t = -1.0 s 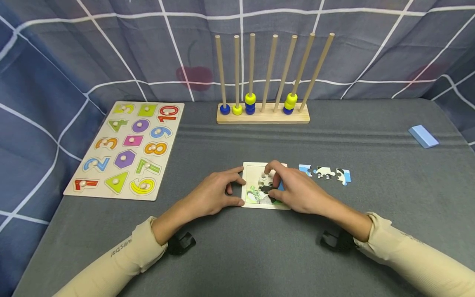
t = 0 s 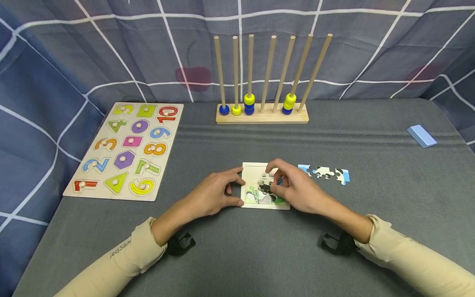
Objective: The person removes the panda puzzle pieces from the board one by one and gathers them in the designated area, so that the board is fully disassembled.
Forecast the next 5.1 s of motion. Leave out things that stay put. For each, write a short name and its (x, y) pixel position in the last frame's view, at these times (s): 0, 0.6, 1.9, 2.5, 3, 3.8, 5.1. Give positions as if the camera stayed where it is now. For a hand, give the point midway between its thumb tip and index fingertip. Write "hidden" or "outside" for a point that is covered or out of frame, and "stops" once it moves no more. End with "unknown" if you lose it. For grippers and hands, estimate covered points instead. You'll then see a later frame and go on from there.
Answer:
white and black panda centre puzzle piece: (266, 183) (297, 186) (326, 191) stops
right hand: (267, 183) (299, 186) (327, 191) (329, 190) (318, 192) (273, 188) (274, 190)

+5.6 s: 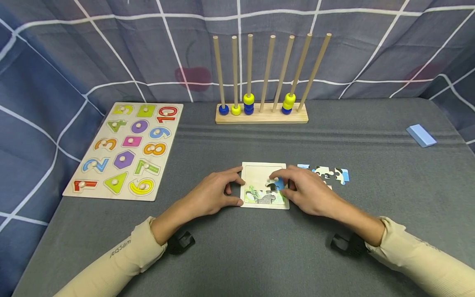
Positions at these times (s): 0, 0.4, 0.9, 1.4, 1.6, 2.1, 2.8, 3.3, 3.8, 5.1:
blue and black edge puzzle piece: (276, 185) (275, 184) (287, 182) (319, 187) (332, 188) (345, 193) (344, 193) (344, 193) hidden (345, 194)
right hand: (275, 186) (276, 186) (288, 184) (321, 186) (334, 187) (351, 192) (348, 194) (348, 195) (330, 193) (250, 198)

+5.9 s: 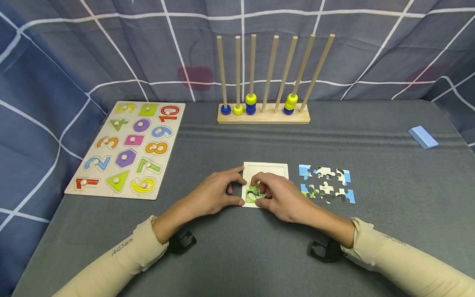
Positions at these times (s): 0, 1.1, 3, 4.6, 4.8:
green leafy corner puzzle piece: (254, 195) (264, 196) (309, 211) stops
right hand: (252, 197) (268, 194) (311, 209) (311, 206) (304, 204)

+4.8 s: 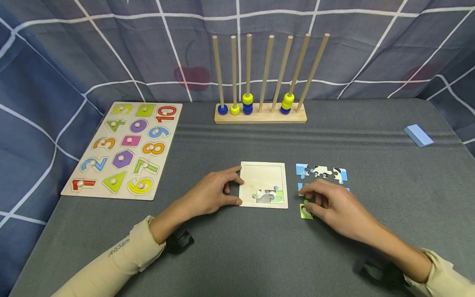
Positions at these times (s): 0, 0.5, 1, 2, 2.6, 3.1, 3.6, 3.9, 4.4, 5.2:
black and green edge puzzle piece: (263, 197) (263, 197) (263, 196) (262, 197) (262, 196) (273, 198) (307, 205) (322, 210) (326, 212) (327, 212)
right hand: (301, 203) (268, 197) (263, 199) (265, 199) (267, 198) (277, 198) (312, 204) (329, 211) (332, 212) (329, 217)

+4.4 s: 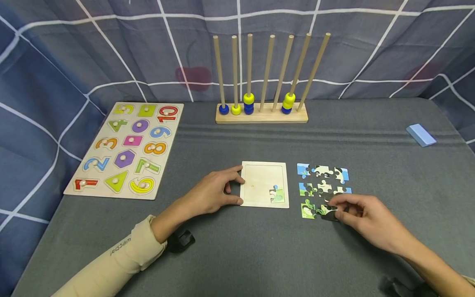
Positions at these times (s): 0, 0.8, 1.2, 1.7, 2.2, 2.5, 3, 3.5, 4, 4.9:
right hand: (333, 212) (331, 216) (330, 215) (318, 205) (286, 200) (277, 195) (276, 198) stops

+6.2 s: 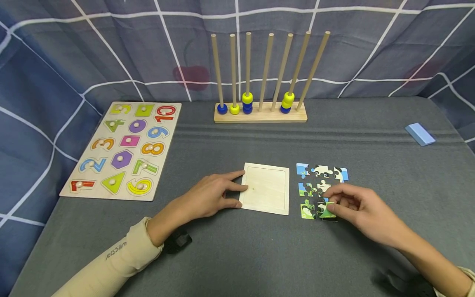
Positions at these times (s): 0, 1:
green, white and blue corner puzzle piece: (327, 210) (352, 216)
right hand: (326, 205) (352, 213)

